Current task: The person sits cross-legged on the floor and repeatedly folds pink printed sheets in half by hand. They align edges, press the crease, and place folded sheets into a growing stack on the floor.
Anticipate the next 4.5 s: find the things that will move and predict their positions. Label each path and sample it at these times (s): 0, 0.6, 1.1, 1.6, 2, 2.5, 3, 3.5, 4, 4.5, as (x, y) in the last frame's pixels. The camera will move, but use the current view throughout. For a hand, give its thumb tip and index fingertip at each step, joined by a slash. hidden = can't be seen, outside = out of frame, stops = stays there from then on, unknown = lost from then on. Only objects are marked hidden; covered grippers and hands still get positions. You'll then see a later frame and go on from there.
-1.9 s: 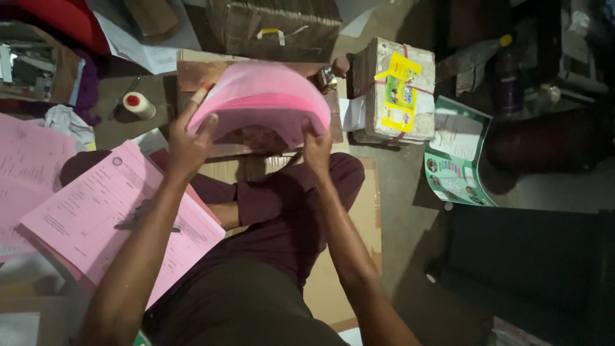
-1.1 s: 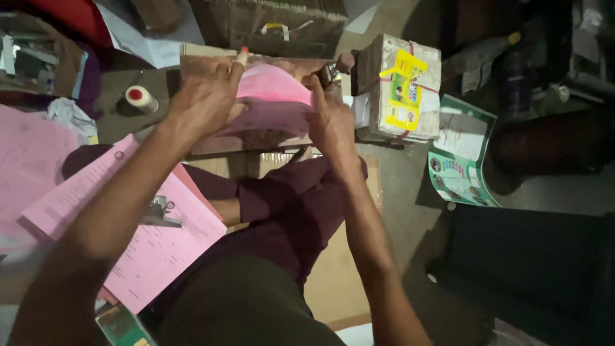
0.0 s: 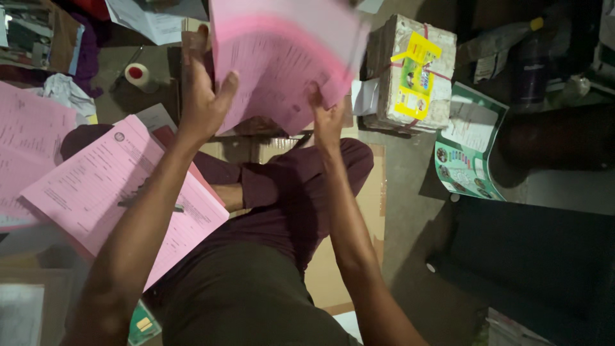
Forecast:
stack of pink printed sheets: (283, 62) (266, 79) (266, 85) (266, 86) (268, 87) (286, 90) (274, 78) (262, 73) (258, 86) (154, 163)
left hand: (234, 76)/(197, 40) (236, 86)/(209, 55) (206, 82)/(161, 52) (222, 106)/(197, 77) (219, 83)/(198, 59) (245, 87)/(252, 45) (236, 87)/(227, 66) (217, 95)/(201, 77) (204, 104)/(197, 95) (111, 191)/(109, 175)
right hand: (309, 93)/(318, 79) (307, 87)/(320, 43) (316, 91)/(323, 72) (310, 107)/(313, 100) (316, 93)/(327, 83) (307, 109)/(310, 102) (312, 105)/(333, 83) (272, 107)/(288, 87) (274, 111)/(277, 100) (241, 133)/(225, 132)

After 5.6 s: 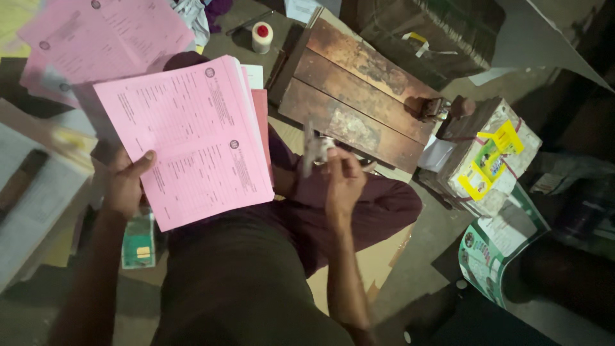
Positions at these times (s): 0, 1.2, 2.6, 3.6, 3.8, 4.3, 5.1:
stack of pink printed sheets: (184, 142) (184, 141) (202, 145) stops
metal clipboard clip: (315, 149) (218, 171) stops
left hand: (151, 155)/(151, 138) (148, 153)/(152, 138) (57, 106)/outside outside outside outside outside
right hand: (332, 153)/(328, 153) (263, 204)/(269, 180) (283, 142)/(289, 131) (317, 147)/(314, 142) (315, 148)/(314, 141) (316, 149)/(316, 142) (321, 148)/(321, 141)

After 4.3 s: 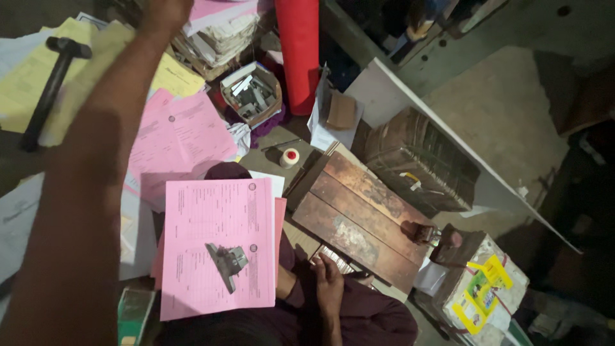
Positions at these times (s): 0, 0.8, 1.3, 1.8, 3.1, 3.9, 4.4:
stack of pink and white printed sheets: (221, 8) outside (263, 202) (433, 326) (382, 248) (361, 239) (364, 239)
left hand: (194, 9)/(184, 1) outside (190, 165)/(205, 153) (379, 270)/(399, 228) (350, 231)/(344, 203) (341, 233)/(339, 226) (342, 230)/(338, 222)
right hand: (320, 261)/(319, 254) (324, 261)/(324, 253) (366, 244)/(339, 232) outside (418, 275)/(413, 272) (380, 263)/(380, 268) (385, 267)/(387, 271)

